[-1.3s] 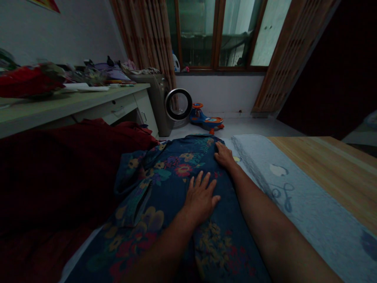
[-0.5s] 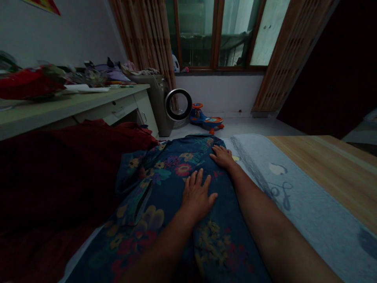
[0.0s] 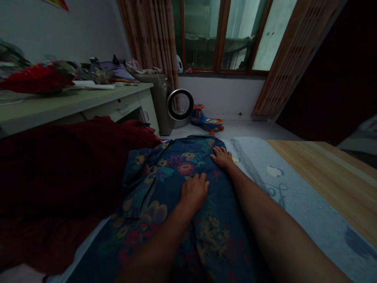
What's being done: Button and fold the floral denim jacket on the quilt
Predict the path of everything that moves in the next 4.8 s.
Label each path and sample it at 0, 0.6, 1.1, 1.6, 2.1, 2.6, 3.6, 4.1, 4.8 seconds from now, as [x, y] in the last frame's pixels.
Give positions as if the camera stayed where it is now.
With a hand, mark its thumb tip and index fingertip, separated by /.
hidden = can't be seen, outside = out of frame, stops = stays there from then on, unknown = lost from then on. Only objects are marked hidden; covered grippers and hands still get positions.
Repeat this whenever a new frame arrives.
blue floral denim jacket: [176, 200] [177, 213] [176, 225] [180, 233] [180, 256] [180, 242] [183, 219] [183, 215] [184, 214]
left hand: [207, 183]/[205, 180] [196, 172]/[196, 167] [195, 174]/[198, 165] [198, 173]/[198, 164] [197, 173]/[199, 167] [192, 173]/[195, 166] [192, 171]/[197, 168] [187, 173]/[192, 170] [193, 174]/[198, 170]
right hand: [211, 155]/[212, 148] [225, 174]/[224, 166] [236, 207]/[231, 194] [250, 269]/[241, 236] outside/[257, 266] [228, 205]/[223, 194] [211, 180]/[211, 169] [208, 182]/[208, 170] [207, 182]/[209, 170]

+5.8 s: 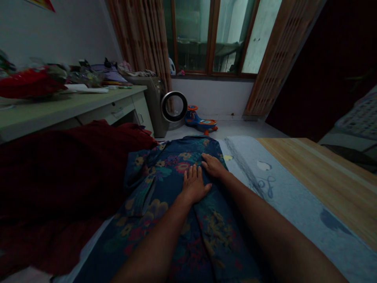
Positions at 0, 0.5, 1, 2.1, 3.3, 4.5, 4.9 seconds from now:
blue floral denim jacket: [177, 200] [177, 200] [177, 200] [177, 200] [177, 200] [177, 259] [179, 255]
right hand: [203, 162]/[202, 155] [202, 155]/[206, 148] [203, 152]/[206, 146] [209, 162]/[208, 157] [212, 259]/[206, 228] [259, 255]/[256, 233] [242, 273]/[235, 239]

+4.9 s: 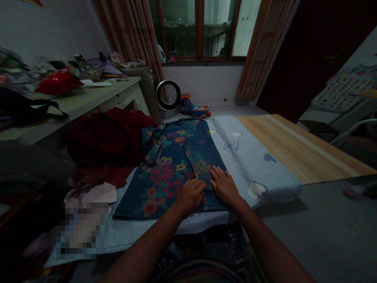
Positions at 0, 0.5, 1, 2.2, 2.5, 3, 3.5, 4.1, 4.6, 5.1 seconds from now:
left hand: [202, 193]/[208, 187] [203, 192]/[206, 188] [205, 190]/[206, 188] [209, 180]/[201, 164] [209, 180]/[202, 164] [209, 181]/[204, 165] [208, 180]/[204, 166] [208, 180]/[202, 165] [206, 167]/[201, 157] [207, 169]/[201, 158]
right hand: [212, 180]/[210, 169] [220, 178]/[218, 169] [209, 180]/[209, 168] [213, 171]/[216, 161] [220, 172]/[220, 163] [213, 180]/[213, 170] [219, 176]/[220, 167] [209, 160]/[211, 152] [202, 151]/[203, 145] [204, 141]/[207, 134]

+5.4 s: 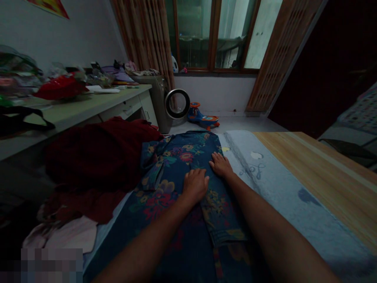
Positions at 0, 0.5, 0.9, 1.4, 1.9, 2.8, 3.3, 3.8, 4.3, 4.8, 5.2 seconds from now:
left hand: [208, 177]/[207, 171] [207, 167]/[202, 157] unknown
right hand: [209, 162]/[212, 155] [212, 159]/[217, 152] [205, 151]/[208, 145] [214, 156]/[216, 148] [220, 181]/[221, 170] [227, 213]/[224, 198] [235, 220]/[234, 201] [231, 207]/[229, 198] [208, 211]/[205, 196] [207, 227]/[203, 206] [212, 251]/[204, 227]

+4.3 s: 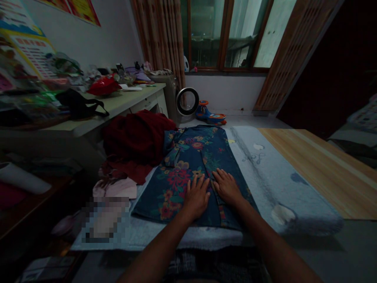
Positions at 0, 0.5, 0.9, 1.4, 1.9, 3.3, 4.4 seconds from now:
left hand: [209, 192]/[209, 178] [207, 184]/[212, 176] [207, 184]/[212, 176] [214, 185]/[213, 176] [213, 187]/[212, 176] [180, 165]/[174, 153] [199, 172]/[200, 158]
right hand: [214, 182]/[212, 173] [214, 192]/[211, 179] [218, 204]/[211, 192] [226, 192]/[219, 186] [228, 204]/[223, 194] [205, 161]/[204, 159] [205, 156]/[202, 154]

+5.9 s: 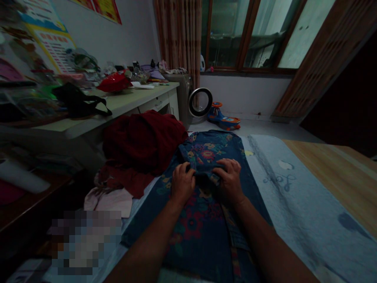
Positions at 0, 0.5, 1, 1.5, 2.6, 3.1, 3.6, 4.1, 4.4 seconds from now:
left hand: [192, 177]/[195, 173] [191, 181]/[194, 178] [190, 173]/[194, 171] [200, 181]/[202, 182] [202, 162]/[206, 161] [206, 179]/[209, 176] [209, 156]/[214, 153] [210, 148]/[211, 147] [214, 147]/[215, 140]
right hand: [217, 174]/[211, 172] [216, 175]/[221, 178] [220, 172]/[220, 172] [238, 165]/[237, 158] [230, 170]/[225, 162] [245, 176]/[244, 171] [233, 199]/[223, 186] [246, 195]/[247, 192] [266, 170]/[271, 168]

